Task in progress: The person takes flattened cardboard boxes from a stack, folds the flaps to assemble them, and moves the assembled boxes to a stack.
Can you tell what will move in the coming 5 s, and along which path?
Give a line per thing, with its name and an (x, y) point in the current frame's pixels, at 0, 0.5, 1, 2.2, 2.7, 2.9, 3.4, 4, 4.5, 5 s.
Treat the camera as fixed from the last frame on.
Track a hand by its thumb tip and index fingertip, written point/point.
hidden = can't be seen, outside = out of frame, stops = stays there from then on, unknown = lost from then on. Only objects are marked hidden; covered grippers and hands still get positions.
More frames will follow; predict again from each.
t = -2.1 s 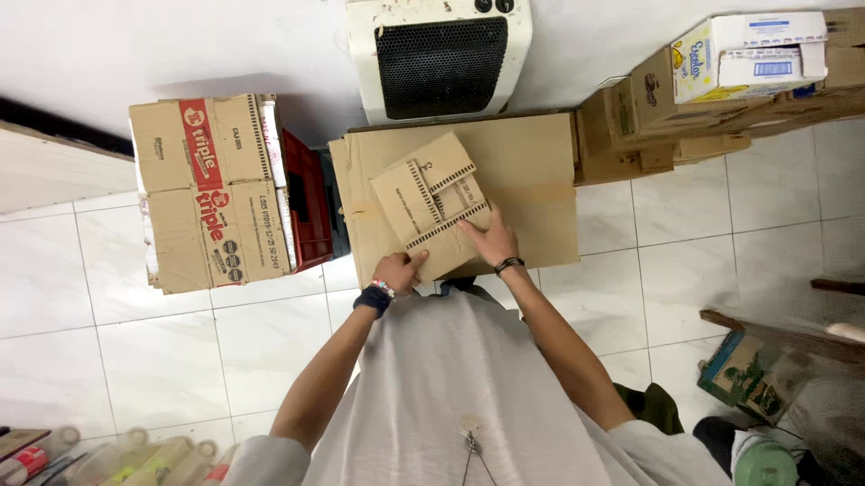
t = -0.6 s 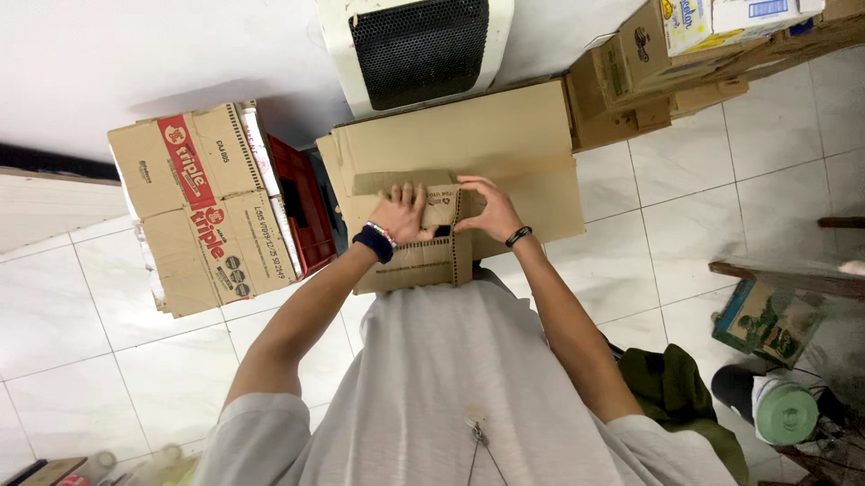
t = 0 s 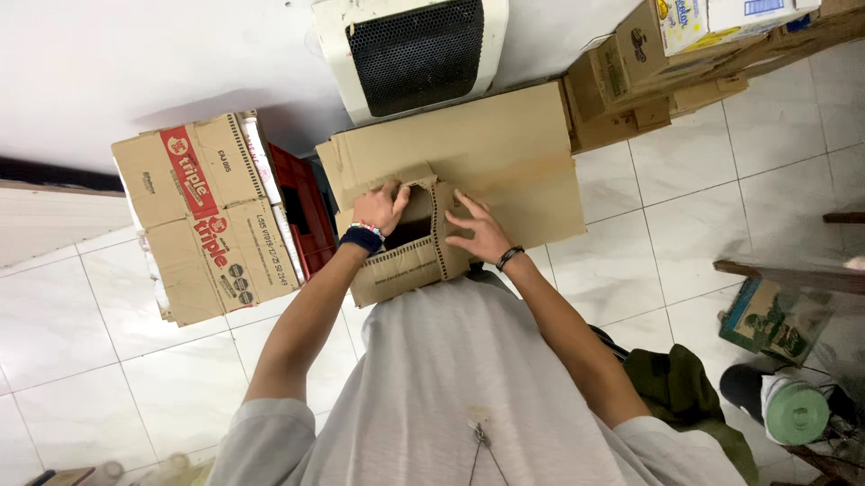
small brown cardboard box with blue Triple print: (406, 235) (405, 232) (394, 231) (421, 229) (412, 232) (408, 231) (413, 227) (412, 234) (417, 226) (441, 232)
left hand: (408, 191)/(399, 187) (432, 208)/(413, 185) (331, 190)/(301, 197) (406, 287)/(394, 245) (421, 232)/(383, 188) (409, 211)/(379, 187) (393, 185)/(380, 183) (407, 219)/(408, 199) (411, 238)/(400, 203) (446, 275)/(428, 263)
right hand: (445, 237)/(443, 210) (453, 243)/(451, 214) (440, 194)/(450, 196) (452, 262)/(458, 242) (416, 257)/(417, 257) (429, 195)/(443, 162) (443, 237)/(424, 219) (430, 265)/(440, 240) (455, 261)/(450, 220) (439, 225)/(466, 165)

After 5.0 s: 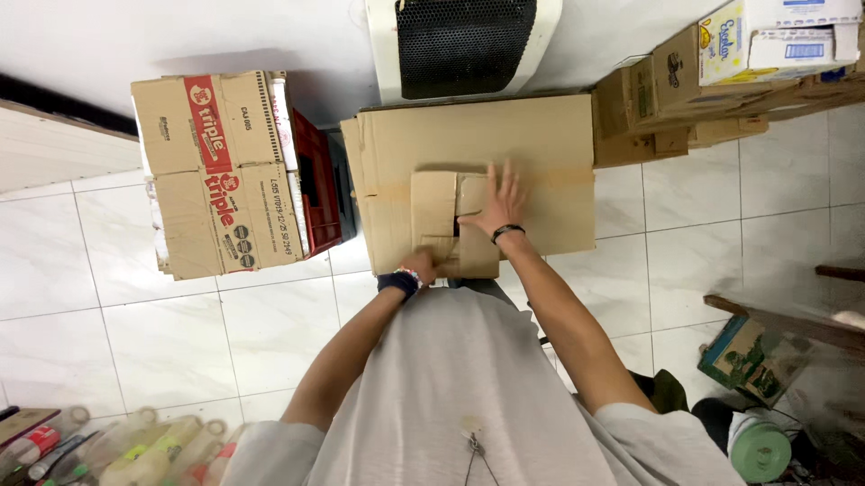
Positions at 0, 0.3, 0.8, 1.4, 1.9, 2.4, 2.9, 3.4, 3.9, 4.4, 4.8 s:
small brown cardboard box with blue Triple print: (454, 224) (452, 236) (456, 231) (452, 221) (452, 215) (436, 205) (460, 212) (558, 221) (682, 227) (782, 164) outside
left hand: (452, 268)/(435, 253) (437, 237)/(432, 216) (457, 217)/(455, 185) (446, 179)/(442, 181) (464, 229)/(466, 206) (416, 206)/(370, 180) (429, 225)/(413, 182) (497, 196)/(501, 198) (603, 201)/(601, 198) (695, 156)/(692, 153) (761, 127)/(755, 98)
right hand: (455, 216)/(491, 160) (450, 238)/(464, 187) (465, 227)/(484, 185) (467, 228)/(465, 209) (469, 237)/(495, 214) (463, 200)/(470, 200) (503, 192)/(502, 200) (683, 230)/(647, 212) (808, 256)/(752, 234) (854, 182)/(817, 179) outside

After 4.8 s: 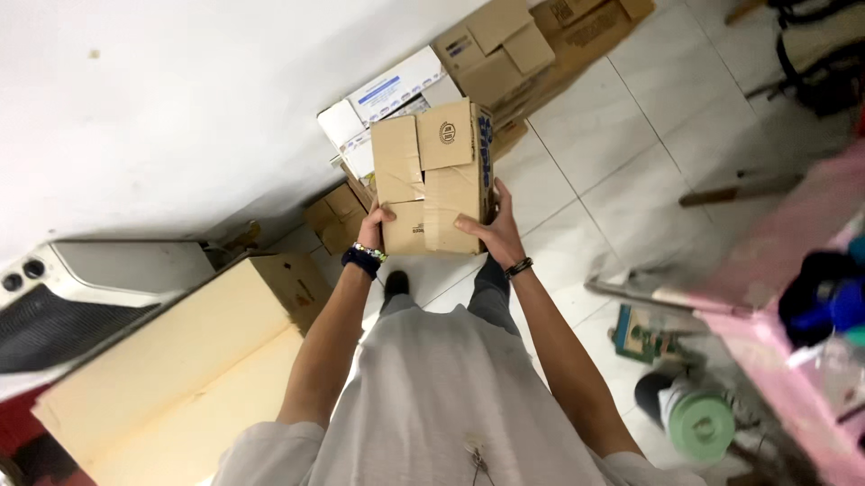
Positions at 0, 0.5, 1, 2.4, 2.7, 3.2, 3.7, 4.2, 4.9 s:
small brown cardboard box with blue Triple print: (432, 178) (505, 89) (502, 50) (484, 33) (497, 33) stops
left hand: (394, 217)/(392, 183) (397, 145)/(421, 130) (474, 74)/(434, 78) (493, 97)/(452, 63) (488, 105)/(436, 94) (428, 247)/(400, 266) (357, 326)/(337, 335) (269, 411)/(264, 421) outside
right hand: (453, 217)/(497, 176) (559, 128)/(536, 102) (556, 63)/outside (534, 55)/(535, 28) (548, 63)/(555, 32) (477, 199)/(470, 190) (391, 285)/(395, 272) (288, 341)/(299, 323) (216, 403)/(246, 380)

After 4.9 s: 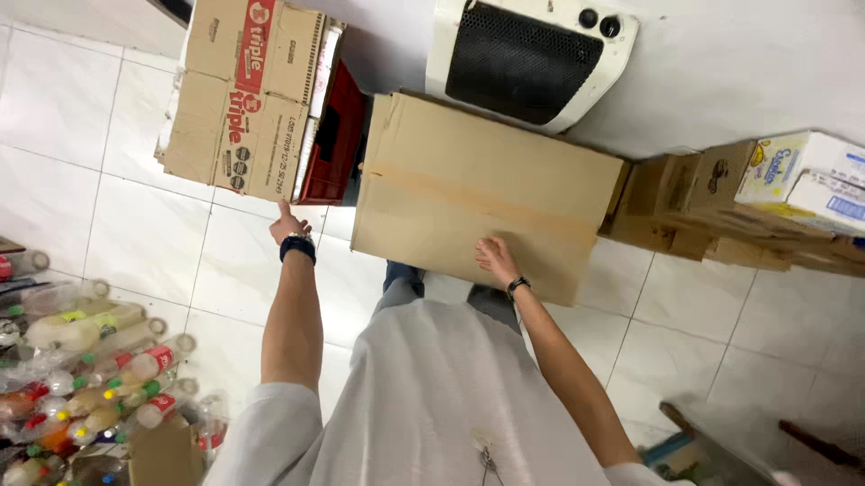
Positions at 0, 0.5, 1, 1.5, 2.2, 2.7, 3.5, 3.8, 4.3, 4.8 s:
small brown cardboard box with red Triple print: (247, 94) (252, 97) (234, 100) (328, 144) (465, 225) (464, 227) (473, 206) (477, 217) stops
left hand: (281, 196)/(284, 219) (275, 197)/(274, 207) (234, 193)/(232, 190) (232, 205)/(243, 165) (353, 170)/(376, 181) (363, 172)/(382, 182) (411, 196)/(383, 161) (403, 205)/(390, 160) (409, 206)/(400, 163) (408, 205)/(398, 165)
right hand: (476, 237)/(486, 238) (474, 272)/(488, 272) (470, 267)/(484, 266) (503, 202)/(513, 200) (605, 245)/(570, 229) (584, 244)/(551, 240) (547, 238)/(563, 237) (560, 260)/(594, 227) (472, 276)/(500, 204) (491, 247)/(506, 214)

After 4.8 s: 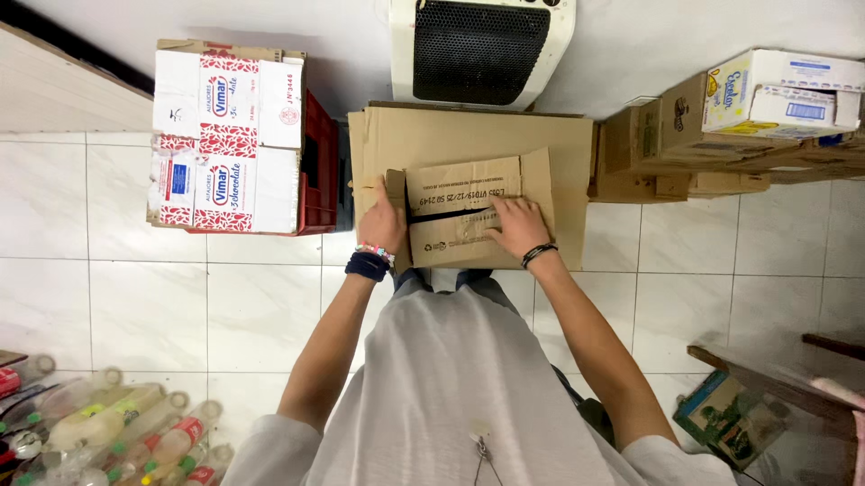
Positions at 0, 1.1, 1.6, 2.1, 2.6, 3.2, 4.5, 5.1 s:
small brown cardboard box with red Triple print: (470, 211) (455, 217) (457, 228) (453, 208) (444, 220) (451, 206) (454, 232) (443, 225)
left hand: (397, 212)/(379, 177) (466, 218)/(461, 173) (462, 173)/(451, 170) (440, 234)/(418, 182) (444, 238)/(416, 246) (451, 258)/(445, 249) (455, 241)/(472, 198) (466, 209)/(469, 186)
right hand: (484, 232)/(491, 198) (475, 211)/(488, 166) (487, 259)/(482, 241) (492, 248)/(523, 204) (481, 220)/(502, 197) (473, 217)/(514, 202) (486, 259)/(500, 210) (478, 254)/(482, 228)

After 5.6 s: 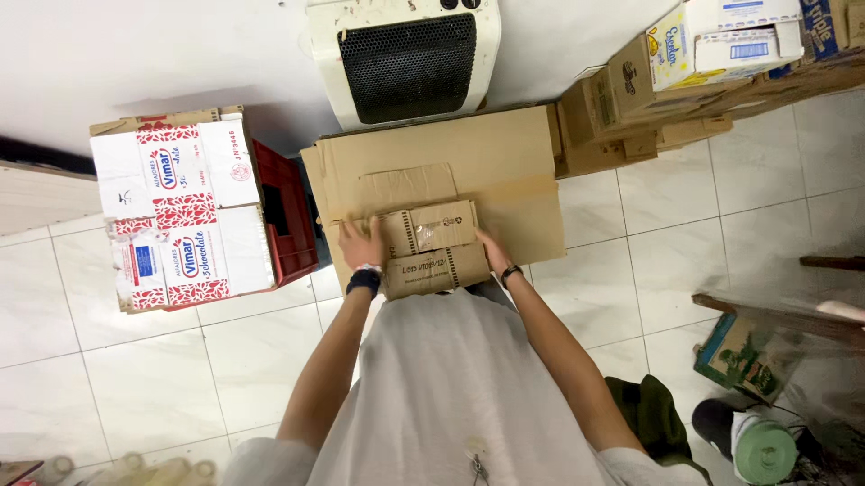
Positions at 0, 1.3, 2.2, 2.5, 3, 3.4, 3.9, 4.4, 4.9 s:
small brown cardboard box with red Triple print: (422, 240) (426, 216) (409, 236) (411, 233) (414, 235) (437, 237) (443, 242) (445, 241) (451, 239)
left hand: (377, 215)/(346, 211) (412, 263)/(401, 234) (402, 208)/(374, 195) (377, 190)/(367, 189) (399, 240)/(357, 219) (459, 301)/(446, 297) (456, 232)/(457, 197) (456, 208)/(452, 191) (463, 245)/(472, 211)
right hand: (461, 224)/(475, 221) (452, 256)/(458, 244) (433, 202)/(413, 178) (428, 243)/(417, 238) (438, 256)/(468, 218) (431, 224)/(462, 184) (449, 231)/(468, 204) (456, 237)/(472, 204) (465, 255)/(506, 217)

